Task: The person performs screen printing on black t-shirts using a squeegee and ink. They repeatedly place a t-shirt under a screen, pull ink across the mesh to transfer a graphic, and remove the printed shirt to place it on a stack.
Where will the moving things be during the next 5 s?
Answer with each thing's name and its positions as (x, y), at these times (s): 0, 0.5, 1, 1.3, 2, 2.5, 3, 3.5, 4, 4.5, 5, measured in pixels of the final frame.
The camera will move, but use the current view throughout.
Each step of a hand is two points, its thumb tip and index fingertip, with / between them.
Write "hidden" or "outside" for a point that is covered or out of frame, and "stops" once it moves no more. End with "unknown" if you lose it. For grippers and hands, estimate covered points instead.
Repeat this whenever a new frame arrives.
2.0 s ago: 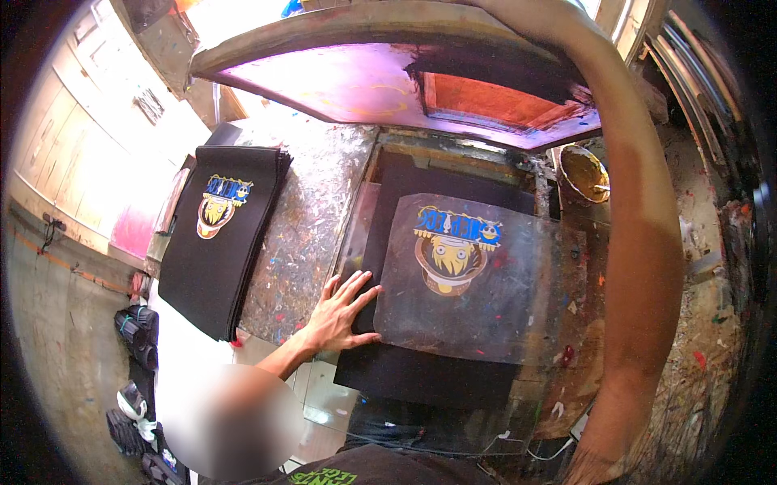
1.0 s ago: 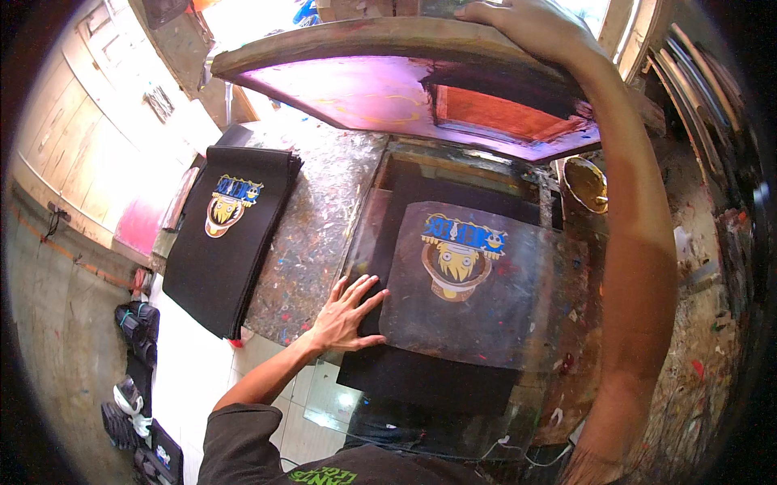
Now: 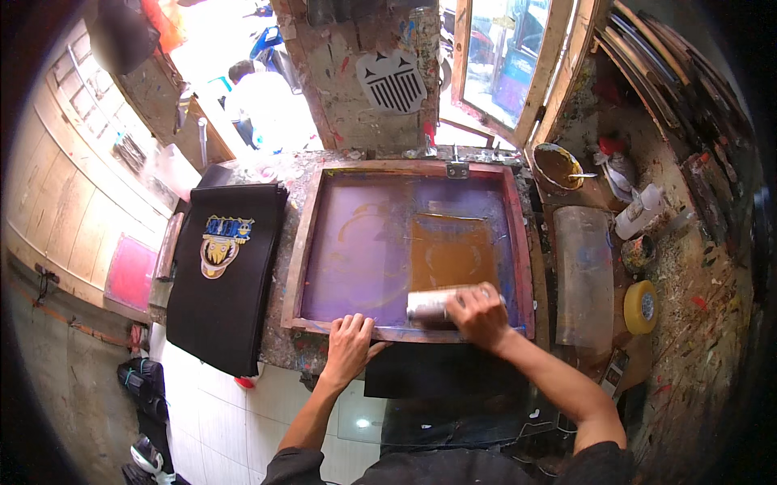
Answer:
wooden screen printing frame with purple mesh: (409, 249) (408, 251) (408, 241) (403, 194) (394, 120) (396, 124) (416, 124) (398, 113) (402, 107) (402, 108) (387, 114)
metal-handled squeegee: (449, 306) (449, 243) (447, 304) (446, 146) (462, 41) (451, 36) (453, 40) (410, 35) (416, 33) (421, 31) (426, 30)
clear plastic film with blue lettering: (584, 276) (584, 276) (584, 276) (584, 276) (584, 276) (584, 276) (564, 283) (479, 278) stops
black fabric piece with cartoon print: (444, 366) (444, 366) (444, 366) (444, 366) (447, 285) (256, 304) (206, 332) hidden hidden hidden hidden
black fabric piece with cartoon print: hidden hidden hidden hidden hidden (455, 292) (455, 292) (444, 290) (446, 288) (443, 287) (433, 291)
left hand: (387, 344)/(369, 328) (384, 350)/(367, 334) (375, 336)/(351, 319) (406, 270)/(386, 244) (378, 192)/(375, 190) (252, 245)/(225, 234) (545, 365)/(553, 333) (394, 337)/(387, 296) (396, 333)/(389, 293) (396, 333)/(385, 290) (389, 328)/(385, 299)
right hand: (453, 306)/(456, 303) (442, 254)/(458, 237) (436, 311)/(463, 293) (443, 156)/(489, 133) (452, 52)/(489, 53) (453, 37)/(486, 36) (438, 55)/(460, 54) (418, 36)/(422, 23) (438, 21)/(457, 25) (436, 27)/(459, 26) (429, 37)/(448, 38)

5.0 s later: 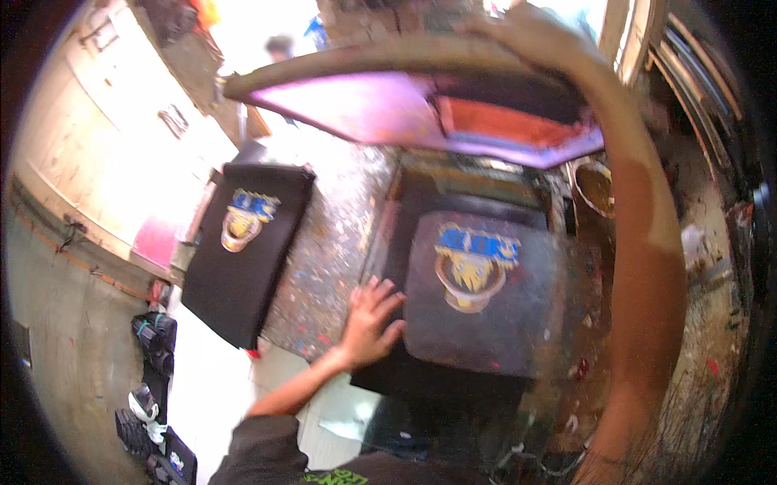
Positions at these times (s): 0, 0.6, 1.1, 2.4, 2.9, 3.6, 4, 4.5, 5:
wooden screen printing frame with purple mesh: (422, 107) (437, 238) (434, 246) (433, 235) (436, 127) (431, 108) (434, 114) (447, 99) (438, 99)
metal-handled squeegee: (467, 21) (468, 297) (485, 237) (468, 298) (489, 64) (511, 36) (480, 35) (470, 17) hidden
black fabric piece with cartoon print: (452, 297) (434, 375) (434, 375) (434, 375) (460, 303) (354, 291) (265, 257) stops
black fabric piece with cartoon print: hidden hidden hidden hidden hidden (447, 249) (468, 305) (472, 296) (465, 297)
left hand: (400, 326)/(401, 296) (363, 310)/(363, 297) (388, 338)/(372, 320) (371, 312)/(346, 295) (430, 328)/(414, 291) (229, 255)/(217, 247) (410, 334)/(412, 305) (407, 335)/(413, 292) (403, 330)/(407, 288)
right hand: (468, 28)/(494, 32) (465, 298)/(473, 282) (486, 239)/(488, 234) (449, 312)/(485, 296) (469, 70)/(525, 70) (497, 32)/(545, 41) (462, 42)/(512, 46) (475, 14)/outside (471, 12)/(502, 15)

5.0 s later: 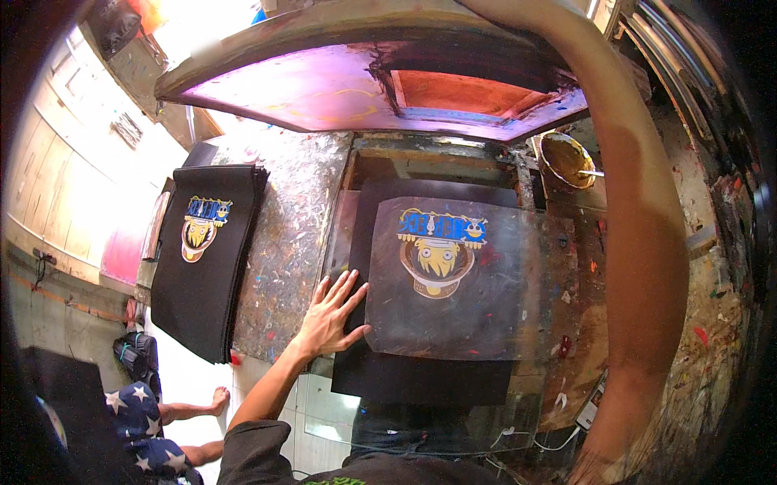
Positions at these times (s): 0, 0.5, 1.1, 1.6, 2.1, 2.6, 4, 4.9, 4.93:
wooden screen printing frame with purple mesh: (376, 82) (380, 81) (377, 85) (365, 196) (390, 242) (391, 242) (356, 99) (370, 101) (368, 100)
metal-handled squeegee: hidden hidden outside (426, 154) (442, 314) (440, 234) outside outside outside
black fabric piece with cartoon print: (427, 291) (428, 289) (428, 291) (416, 376) (416, 376) (416, 376) (371, 311) (134, 284) (134, 284)
left hand: (369, 329)/(366, 285) (373, 332)/(369, 285) (369, 328)/(367, 284) (324, 223)/(284, 178) (361, 339)/(345, 322) (356, 346)/(341, 325) (306, 267)/(306, 261) (250, 273)/(238, 271) (248, 272)/(237, 272)
right hand: outside outside outside (413, 173)/(463, 136) (447, 313)/(446, 308) (428, 243)/(447, 228) outside outside outside

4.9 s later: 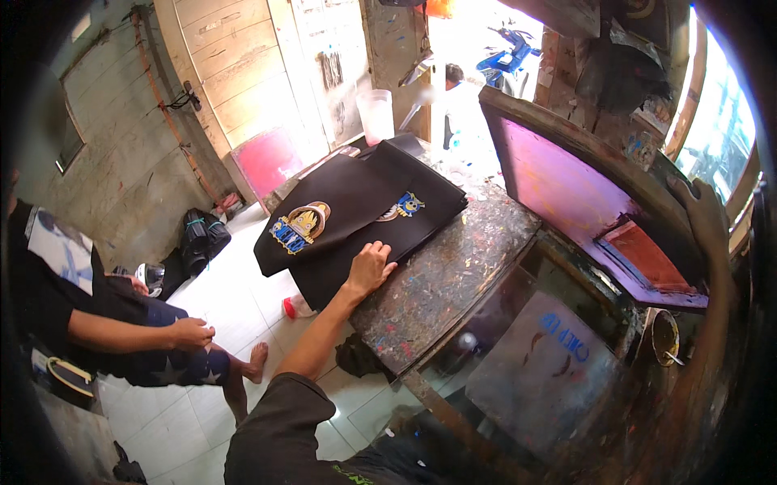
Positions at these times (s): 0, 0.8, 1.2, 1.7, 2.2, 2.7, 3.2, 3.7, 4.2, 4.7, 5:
wooden screen printing frame with purple mesh: (585, 212) (587, 204) (587, 204) (593, 206) (586, 204) (589, 209) (598, 212) (597, 209) (611, 209) stops
metal-handled squeegee: (674, 178) (667, 165) (665, 165) (667, 171) (664, 163) (663, 159) (665, 163) (666, 161) (662, 162) stops
clear plastic film with blue lettering: (540, 376) (540, 376) (540, 376) (540, 376) (540, 376) (565, 373) (555, 377) stops
black fabric piece with cartoon print: (376, 236) (376, 236) (376, 236) (361, 216) (433, 336) (473, 356) (476, 363) (482, 357) (535, 365) stops
left hand: (394, 263)/(385, 255) (385, 248)/(377, 247) (378, 242)/(368, 245) (372, 232)/(371, 237) (444, 388)/(463, 375) (479, 419)/(502, 404) (409, 373)/(410, 343) (421, 338)/(424, 319) (462, 349)/(471, 328) stops
right hand: (675, 180)/(694, 187) (670, 172)/(691, 180) (669, 173)/(688, 186) (665, 174)/(683, 189) (672, 168)/(686, 182) (667, 167)/(682, 181) (666, 169)/(683, 182) (666, 168)/(682, 182) (665, 169)/(680, 179) (663, 169)/(681, 182) (663, 166)/(677, 175)

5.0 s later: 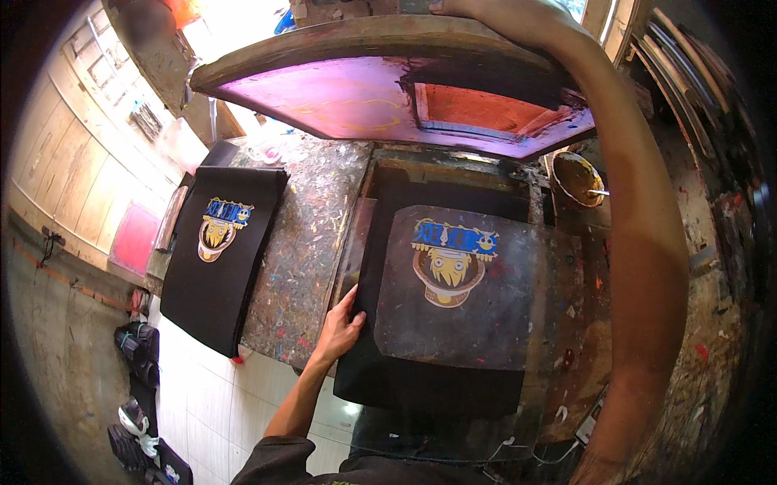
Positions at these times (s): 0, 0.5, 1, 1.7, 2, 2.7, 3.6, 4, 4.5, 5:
wooden screen printing frame with purple mesh: (401, 93) (404, 91) (388, 197) (401, 247) (402, 250) (404, 216) (392, 108) (387, 119) (403, 108) (403, 96)
metal-handled squeegee: (437, 6) (442, 74) (443, 159) (464, 228) (457, 252) (461, 216) (461, 31) (447, 42) (443, 29) hidden
black fabric piece with cartoon print: (435, 291) (433, 294) (403, 368) (403, 368) (403, 368) (403, 368) (372, 278) (234, 273) stops
black fabric piece with cartoon print: hidden hidden hidden hidden hidden hidden (472, 304) (472, 304) (441, 309) (438, 299)
left hand: (364, 315)/(358, 283) (378, 348)/(376, 304) (333, 226)/(313, 189) (363, 346)/(350, 325) (360, 352)/(348, 328) (350, 265)/(321, 243) (259, 208)/(255, 210) (439, 303)/(424, 276) (390, 335)/(388, 293) (381, 346)/(380, 301)
right hand: (442, 8)/(482, 11) (440, 4)/(480, 8) (424, 177)/(474, 146) (458, 231)/(467, 223) (443, 259)/(463, 245) (438, 244)/(486, 223) (450, 35)/(503, 30) (436, 49)/(493, 40) (448, 37)/(502, 38) (447, 6)/(487, 18)

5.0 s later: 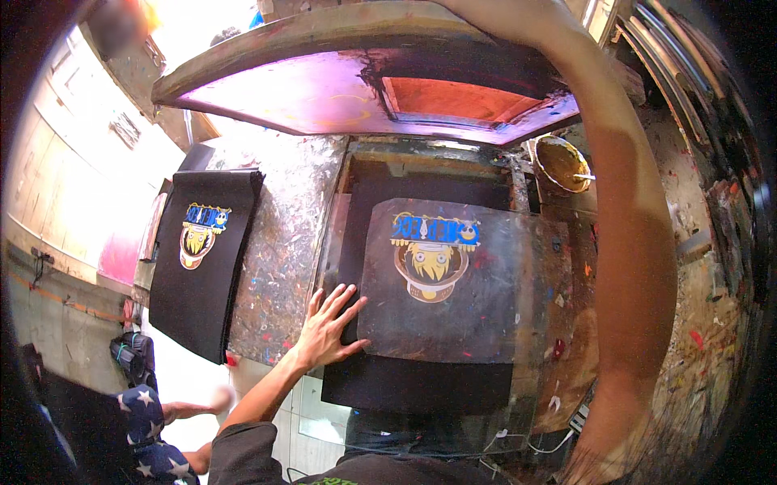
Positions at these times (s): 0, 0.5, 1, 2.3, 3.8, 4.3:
wooden screen printing frame with purple mesh: (370, 87) (372, 83) (376, 80) (373, 83) (391, 245) (383, 245)
metal-handled squeegee: hidden hidden hidden outside (425, 327) (421, 314)
black fabric piece with cartoon print: (421, 295) (422, 293) (420, 294) (421, 293) (413, 379) (405, 383)
left hand: (368, 343)/(364, 297) (369, 349)/(370, 303) (368, 349)/(369, 303) (369, 349)/(369, 301) (353, 343)/(335, 325) (354, 341)/(337, 325)
right hand: outside outside outside outside/(463, 4) (398, 410)/(418, 390) (421, 335)/(427, 315)

